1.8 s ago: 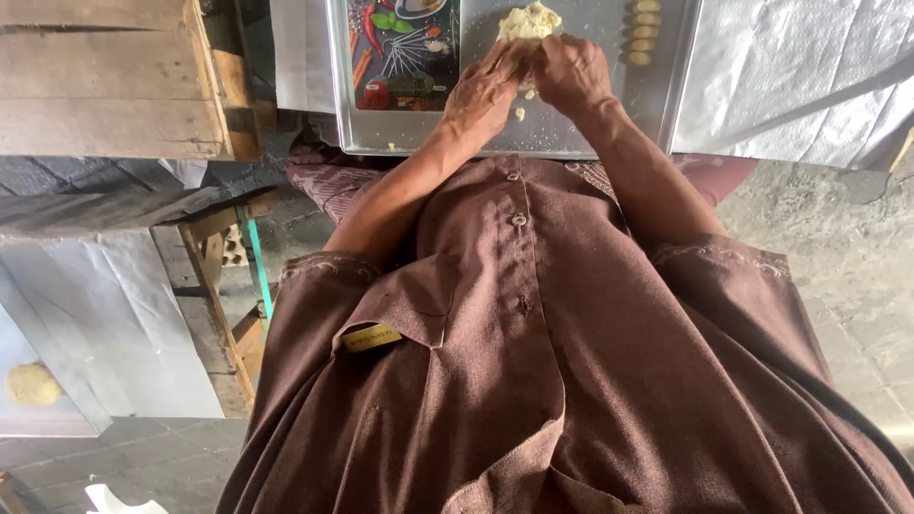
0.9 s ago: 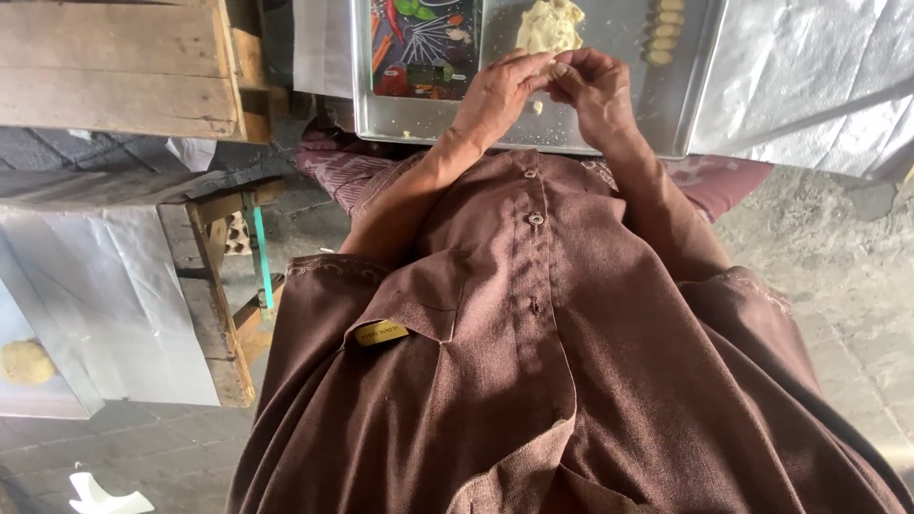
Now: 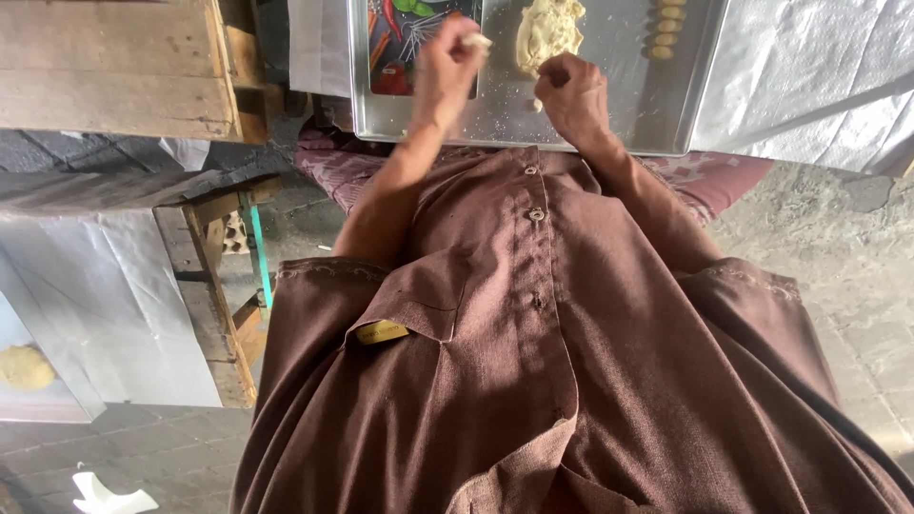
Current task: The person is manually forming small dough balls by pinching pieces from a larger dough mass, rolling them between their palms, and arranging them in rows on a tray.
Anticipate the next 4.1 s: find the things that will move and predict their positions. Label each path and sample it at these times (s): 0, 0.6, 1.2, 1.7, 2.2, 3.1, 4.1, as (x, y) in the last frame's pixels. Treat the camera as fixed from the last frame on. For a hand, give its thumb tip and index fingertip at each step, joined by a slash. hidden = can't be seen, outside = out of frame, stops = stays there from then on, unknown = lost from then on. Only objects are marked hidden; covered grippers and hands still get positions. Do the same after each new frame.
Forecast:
small piece of pale dough: (476, 41) hidden hidden hidden hidden (469, 2) (542, 63)
left hand: (488, 44)/(484, 38) outside (356, 12)/outside (361, 13)/outside (368, 14)/outside outside/(479, 7) (548, 61)/(551, 80)
right hand: (545, 82)/(539, 77) (583, 64)/(575, 69) (603, 50)/(594, 57) (602, 49)/(596, 55) (600, 50)/(594, 57) (591, 57)/(578, 70) (537, 62)/(540, 63)

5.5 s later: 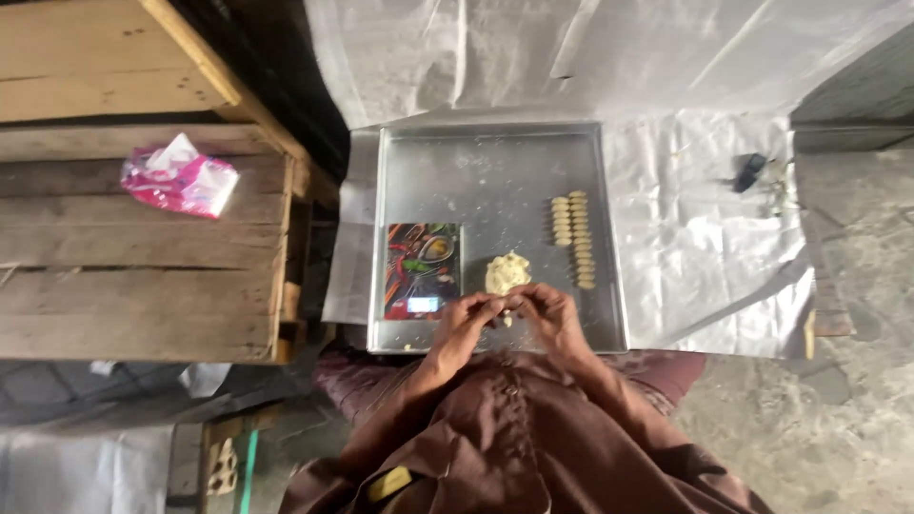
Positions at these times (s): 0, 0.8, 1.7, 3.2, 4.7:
small piece of pale dough: (506, 300) (497, 280) (485, 274) (495, 283) (490, 294)
left hand: (503, 300)/(506, 304) (491, 278)/(497, 284) (481, 277)/(489, 278) (492, 282)/(497, 280) (482, 287)/(490, 297)
right hand: (504, 297)/(501, 294) (500, 281)/(501, 279) (495, 274)/(493, 270) (498, 278)/(497, 282) (493, 293)/(505, 286)

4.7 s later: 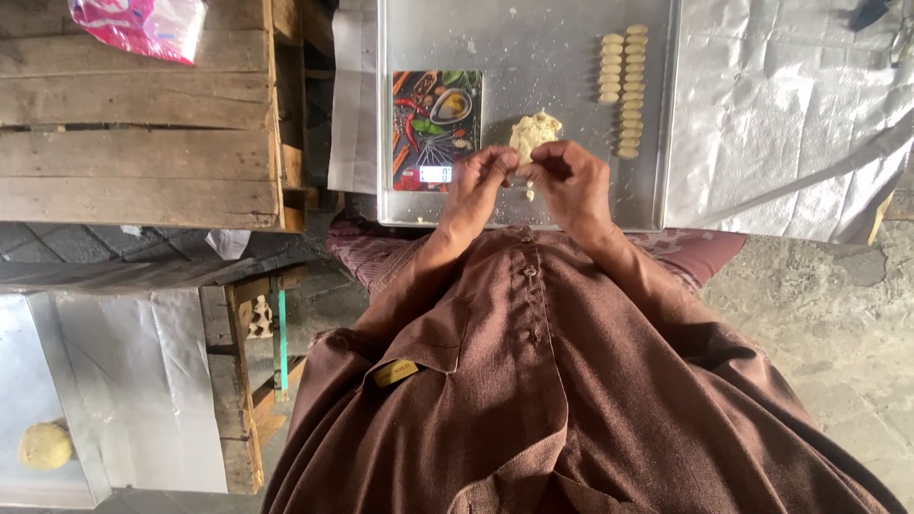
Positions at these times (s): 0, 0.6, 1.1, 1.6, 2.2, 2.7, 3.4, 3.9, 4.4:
small piece of pale dough: (518, 167) (525, 161) (525, 162) (533, 150) (528, 151) (521, 150) (526, 159) stops
left hand: (510, 159)/(519, 171) (515, 157)/(530, 161) (515, 149)/(521, 171) (527, 157)/(522, 148) (522, 159)/(522, 150) (508, 149)/(524, 150) (514, 169)/(518, 176) (522, 166)/(523, 166) (520, 168)/(528, 159)
right hand: (522, 166)/(537, 157) (537, 160)/(543, 157) (527, 162)/(530, 162) (542, 152)/(541, 149) (538, 149)/(527, 144) (534, 147)/(535, 147) (536, 153)/(535, 160) (532, 168)/(531, 161) (542, 158)/(535, 160)

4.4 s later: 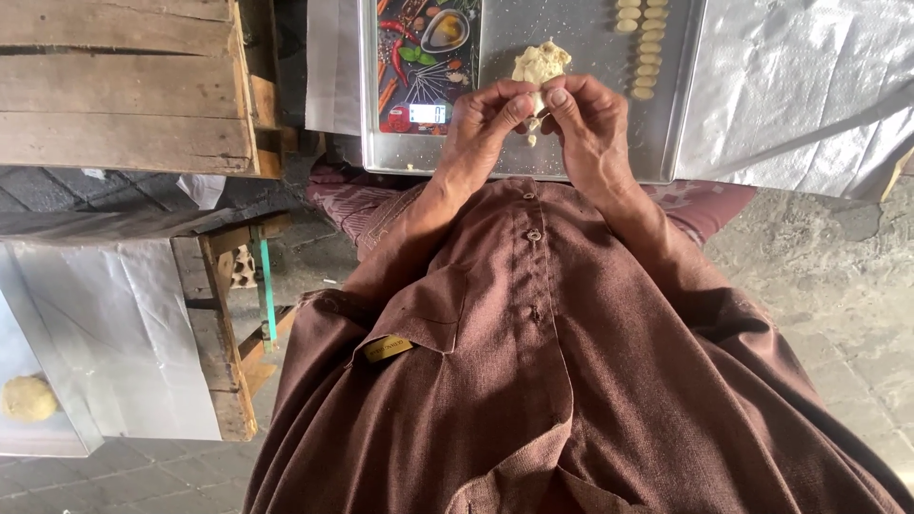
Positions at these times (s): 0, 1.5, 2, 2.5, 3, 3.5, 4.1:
left hand: (528, 107)/(536, 96) (536, 119)/(527, 112) (524, 108)/(522, 102) (530, 117)/(525, 89) (546, 127)/(545, 88) (536, 118)/(531, 106) (542, 132)/(534, 111)
right hand: (554, 95)/(544, 98) (548, 99)/(541, 105) (540, 109)/(516, 134) (539, 102)/(538, 81) (550, 101)/(552, 68) (537, 119)/(536, 88) (531, 117)/(540, 74)

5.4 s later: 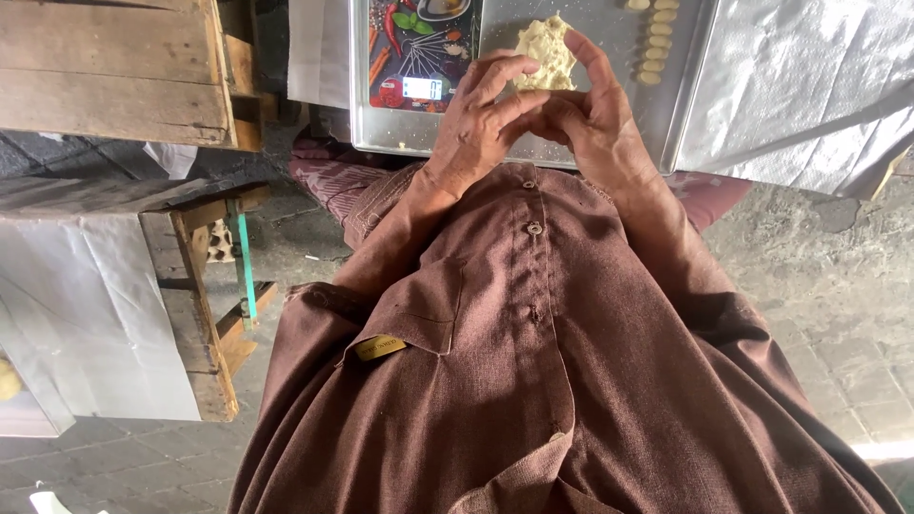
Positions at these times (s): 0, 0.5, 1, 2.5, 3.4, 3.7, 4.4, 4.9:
left hand: (542, 113)/(547, 87) (543, 114)/(532, 98) (538, 108)/(531, 100) (475, 76)/(555, 20) (441, 73)/outside (453, 60)/(539, 1) (424, 29)/outside (421, 31)/outside
right hand: (547, 102)/(561, 38) (535, 111)/(547, 58) (532, 117)/(540, 66) (496, 165)/(581, 38) (494, 183)/(484, 58) (529, 114)/outside (481, 165)/(466, 58) (481, 140)/(484, 20)

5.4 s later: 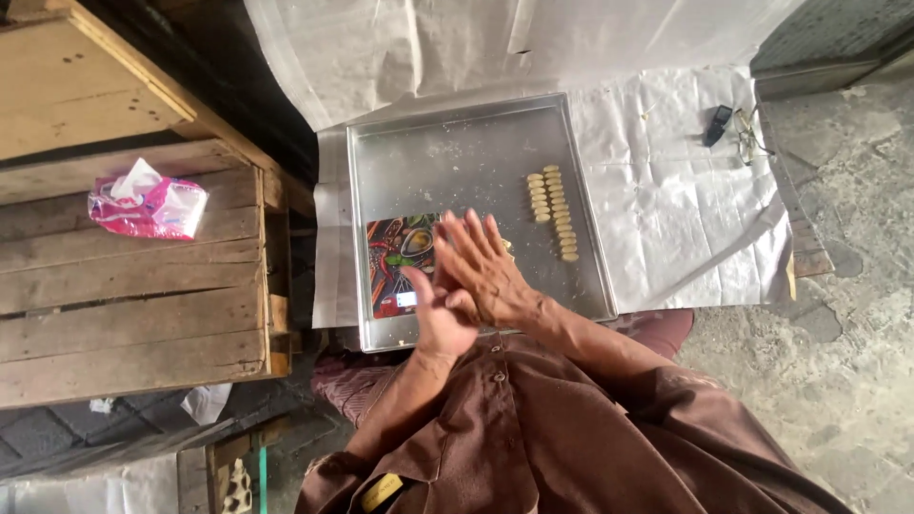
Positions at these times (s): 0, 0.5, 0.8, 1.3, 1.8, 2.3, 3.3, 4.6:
left hand: (393, 254)/(422, 205) (438, 273)/(471, 236) (402, 257)/(434, 212) (397, 253)/(425, 203) (409, 254)/(464, 225) (422, 261)/(477, 237) (444, 345)/(427, 285) (400, 268)/(447, 219)
right hand: (448, 302)/(432, 240) (446, 293)/(423, 229) (441, 363)/(419, 293) (447, 339)/(424, 273) (456, 302)/(433, 243) (456, 287)/(439, 221) (460, 323)/(428, 258) (457, 296)/(435, 236)

